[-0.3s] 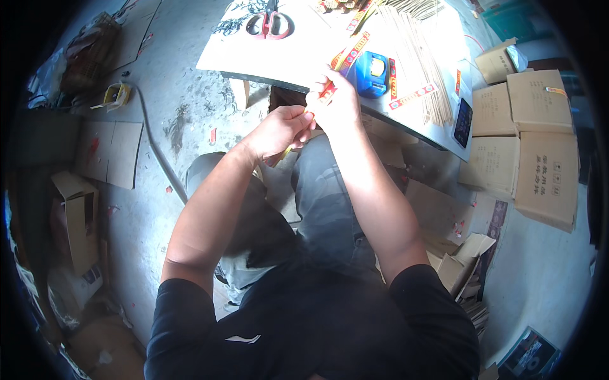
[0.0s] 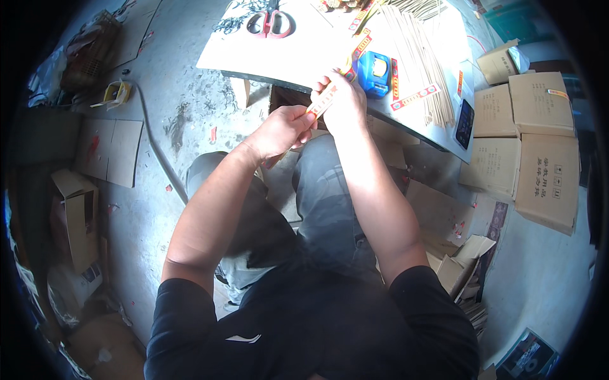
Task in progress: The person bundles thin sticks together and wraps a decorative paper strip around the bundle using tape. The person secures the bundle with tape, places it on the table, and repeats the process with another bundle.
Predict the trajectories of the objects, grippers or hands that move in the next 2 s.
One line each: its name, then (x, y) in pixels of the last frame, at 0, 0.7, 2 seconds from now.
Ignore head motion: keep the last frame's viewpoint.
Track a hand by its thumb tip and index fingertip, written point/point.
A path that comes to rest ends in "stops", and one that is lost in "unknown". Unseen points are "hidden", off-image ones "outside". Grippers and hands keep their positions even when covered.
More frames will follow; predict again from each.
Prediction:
red and yellow decorative paper strip: (324, 98) (317, 92) (324, 84)
red-handled scissors: (270, 18) (270, 18) (371, 140)
left hand: (315, 116)/(313, 130) (308, 107)/(309, 122) (314, 108)/(318, 116)
right hand: (329, 69)/(330, 69) (313, 30)/(322, 31) (370, 161)/(362, 150)

